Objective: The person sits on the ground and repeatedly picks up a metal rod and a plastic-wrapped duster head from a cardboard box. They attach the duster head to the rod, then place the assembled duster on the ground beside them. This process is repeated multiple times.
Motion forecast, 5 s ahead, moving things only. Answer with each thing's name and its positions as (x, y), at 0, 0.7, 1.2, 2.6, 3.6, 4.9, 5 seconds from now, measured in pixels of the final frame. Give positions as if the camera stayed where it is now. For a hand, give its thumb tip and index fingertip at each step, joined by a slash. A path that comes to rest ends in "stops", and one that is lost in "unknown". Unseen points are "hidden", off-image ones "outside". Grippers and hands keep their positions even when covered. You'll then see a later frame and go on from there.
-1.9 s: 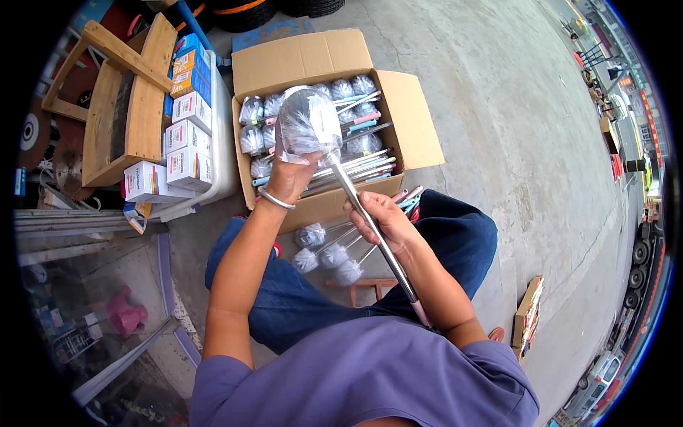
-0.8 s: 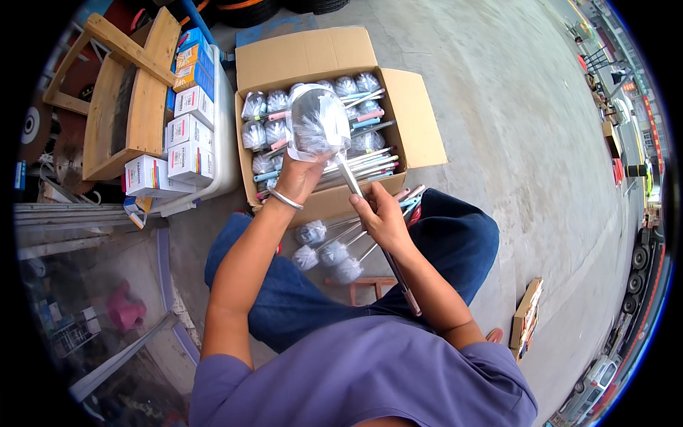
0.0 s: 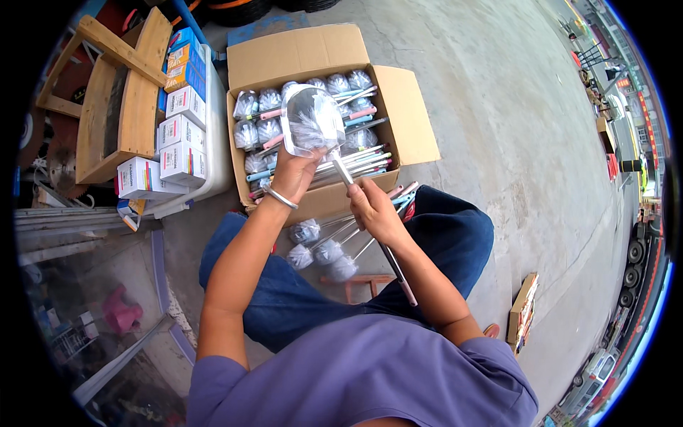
plastic-wrapped white duster head: (314, 120) (314, 119) (310, 116) (271, 103) (263, 126) (296, 154) (296, 173)
metal rod with pink grip: (375, 226) (373, 226) (370, 229) (355, 217) (363, 212) (364, 199) (374, 203)
left hand: (321, 151)/(319, 126) (322, 153)/(321, 125) (320, 149)/(317, 123) (279, 132)/(281, 104) (231, 111)/(266, 99) (340, 191)/(344, 196) (346, 198)/(353, 199)
right hand: (356, 181)/(351, 203) (351, 185)/(347, 199) (354, 186)/(352, 203) (397, 264)/(405, 287) (402, 250)/(411, 257) (371, 215)/(373, 205) (370, 209)/(369, 199)

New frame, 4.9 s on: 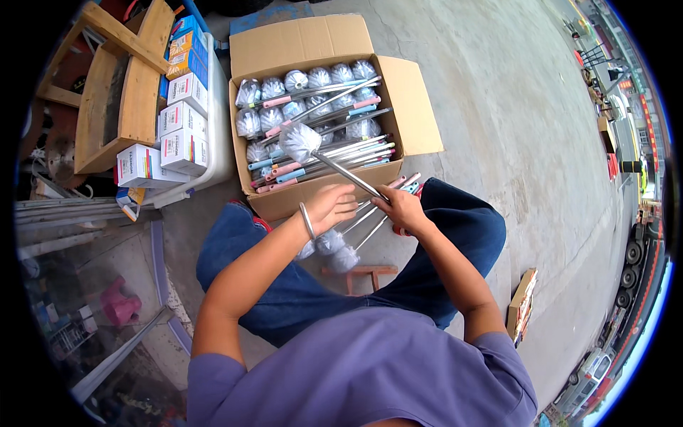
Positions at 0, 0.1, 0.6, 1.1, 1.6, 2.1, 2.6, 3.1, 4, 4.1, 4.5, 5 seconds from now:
plastic-wrapped white duster head: (300, 142) (299, 162) (316, 239) stops
metal rod with pink grip: (368, 189) (378, 194) (361, 212) stops
metal rod with blue grip and green tip: hidden hidden hidden (331, 151) (379, 178) (403, 152) (448, 112) (410, 106) (406, 99) (384, 113) (366, 150) (339, 167)
plastic-wrapped white duster head: hidden hidden hidden hidden hidden hidden hidden hidden (353, 148) (331, 142) (265, 98) (255, 98)
left hand: (346, 179)/(350, 184) (352, 186)/(359, 187) (261, 110)/(270, 104) (275, 113)/(281, 109) (318, 183)/(307, 181) (336, 183)/(322, 190) (349, 135)/(329, 126) (380, 150)/(370, 136) (344, 148)/(352, 146) (323, 144)/(330, 138) (246, 97)/(263, 93) (237, 100)/(256, 91)
right hand: (376, 204)/(377, 195) (374, 199)/(373, 189) (347, 156)/(344, 148) (342, 156)/(343, 149) (462, 186)/(474, 182) (480, 128)/(473, 118) (427, 118)/(423, 119) (402, 120)/(404, 118) (401, 110)/(405, 113) (384, 127)/(391, 120) (364, 168)/(366, 158) (350, 182)/(353, 176)

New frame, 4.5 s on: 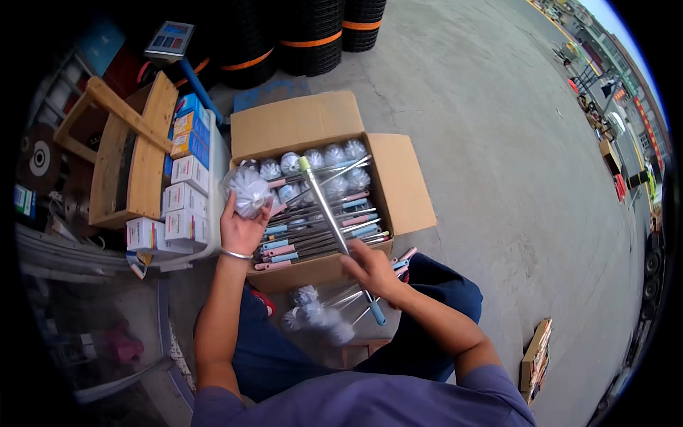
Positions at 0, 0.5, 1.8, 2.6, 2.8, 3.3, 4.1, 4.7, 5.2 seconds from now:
metal rod with blue grip and green tip: (341, 241) (317, 258) (325, 272) (333, 279) (342, 277) (339, 278) (334, 283) (339, 270) (337, 276)
plastic-wrapped white duster head: (249, 192) (237, 195) (240, 205) (253, 199) (260, 189) (262, 190) (256, 201) (264, 192) (265, 190)
left hand: (231, 192)/(248, 186) (221, 198)/(239, 187) (206, 191)/(222, 179) (223, 194)/(235, 176) (283, 217)/(237, 181) (277, 218)/(240, 175) (265, 224)/(244, 184) (272, 224)/(240, 173) (275, 221)/(240, 173)
right hand: (340, 259)/(342, 248) (326, 272)/(331, 266) (324, 276)/(325, 274) (330, 262)/(322, 281) (336, 254)/(325, 275) (334, 257)/(324, 279) (323, 269)/(321, 281) (327, 266)/(333, 264) (326, 264)/(325, 277)

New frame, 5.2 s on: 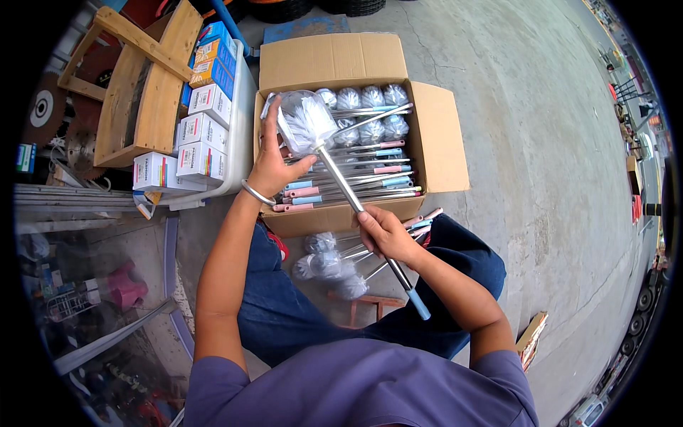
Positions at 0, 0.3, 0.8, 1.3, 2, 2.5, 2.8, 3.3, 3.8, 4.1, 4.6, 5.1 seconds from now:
metal rod with blue grip and green tip: (371, 227) (365, 222) (359, 225) (365, 218) (356, 222) (353, 202) (353, 205) (351, 203) (348, 200) (351, 210) (358, 202) (345, 203)
plastic-wrapped white duster head: (305, 121) (306, 110) (318, 105) (318, 99) (290, 86) (280, 70) (288, 73) (297, 69) (292, 68) (297, 68) (296, 70) (282, 68)
left hand: (311, 157)/(278, 99) (308, 142)/(304, 117) (323, 135)/(328, 119) (320, 128)/(336, 133) (303, 108)/(326, 111) (298, 92)/(310, 109) (298, 91)/(322, 97) (304, 89)/(322, 93) (302, 87)/(318, 101) (308, 87)/(324, 103) (310, 88)/(330, 99) (290, 94)/(316, 93)
right hand: (362, 213)/(357, 227) (357, 211)/(353, 225) (353, 210)/(349, 226) (355, 206)/(357, 221) (354, 183)/(346, 216) (349, 190)/(342, 201) (350, 184)/(345, 212) (358, 175)/(352, 209) (349, 182)/(340, 208) (355, 187)/(340, 218) (358, 178)/(358, 210) (355, 183)/(350, 217)

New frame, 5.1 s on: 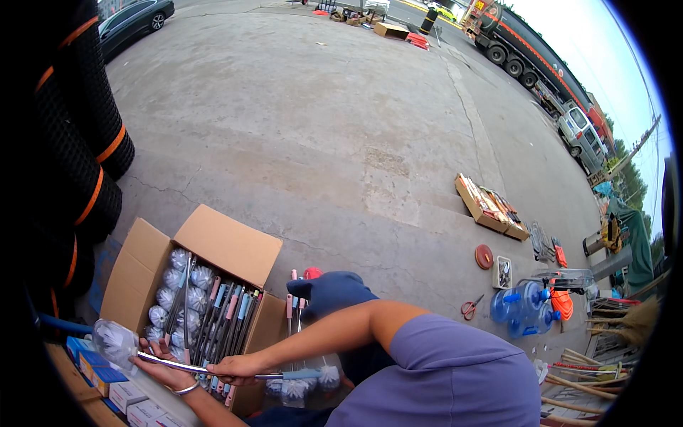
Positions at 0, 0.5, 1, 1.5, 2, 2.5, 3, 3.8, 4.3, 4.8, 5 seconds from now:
metal rod with blue grip and green tip: (226, 373) (225, 369) (226, 376) (229, 365) (222, 355) (227, 360) (206, 366) (257, 344) (284, 331) stops
plastic-wrapped white duster head: (115, 343) (111, 347) (115, 341) (113, 336) (120, 335) (125, 337) (121, 405) (278, 362) stops
metal rod with pink grip and magenta tip: hidden hidden hidden hidden hidden hidden hidden hidden (238, 335) (223, 343) (208, 328)
left hand: (134, 355)/(140, 337) (132, 355)/(143, 348) (133, 353)/(143, 337) (133, 351)/(145, 340) (130, 356)/(138, 346) (129, 356)/(140, 345) (123, 407)/(134, 396) (267, 361)/(255, 359) (257, 374)/(257, 373) (202, 371)/(206, 373) (197, 379)/(198, 384)
right hand: (207, 363)/(235, 377) (211, 367)/(233, 375) (211, 362)/(238, 380) (220, 366)/(235, 370) (225, 363)/(241, 365) (222, 360)/(249, 371) (245, 355)/(252, 346) (231, 355)/(226, 347) (238, 326)/(232, 312) (228, 337)/(224, 342) (206, 332)/(205, 330)

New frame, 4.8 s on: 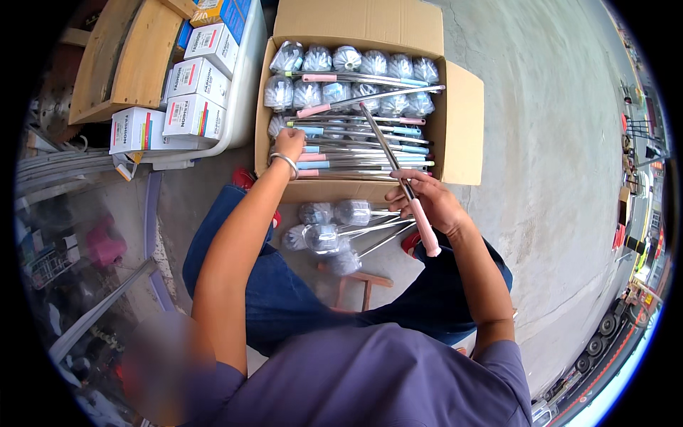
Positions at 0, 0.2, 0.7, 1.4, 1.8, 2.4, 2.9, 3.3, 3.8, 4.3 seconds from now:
metal rod with pink grip and magenta tip: (397, 173) (432, 162) (454, 149) (434, 97) (437, 136) (416, 129) (409, 130) (360, 116) (368, 151) (384, 156)
plastic-wrapped white duster head: (279, 92) (279, 92) (277, 90) (408, 176) (424, 167) (395, 177) (395, 192) (292, 109) (235, 92) (242, 87)
left hand: (304, 132)/(301, 135) (276, 122)/(268, 122) (271, 89)/(272, 101) (363, 174)/(358, 157) (392, 197)/(378, 136) (374, 198)/(368, 122) (379, 193)/(379, 153) (280, 93)/(271, 76) (236, 78)/(211, 72) (213, 73)/(205, 58)
right hand: (413, 181)/(396, 172) (430, 163)/(421, 156) (442, 148)/(435, 143) (408, 178)/(419, 139) (423, 156)/(422, 126) (406, 171)/(403, 145) (401, 171)/(400, 143) (415, 192)/(415, 164) (433, 205)/(433, 184) (439, 203)/(441, 186)

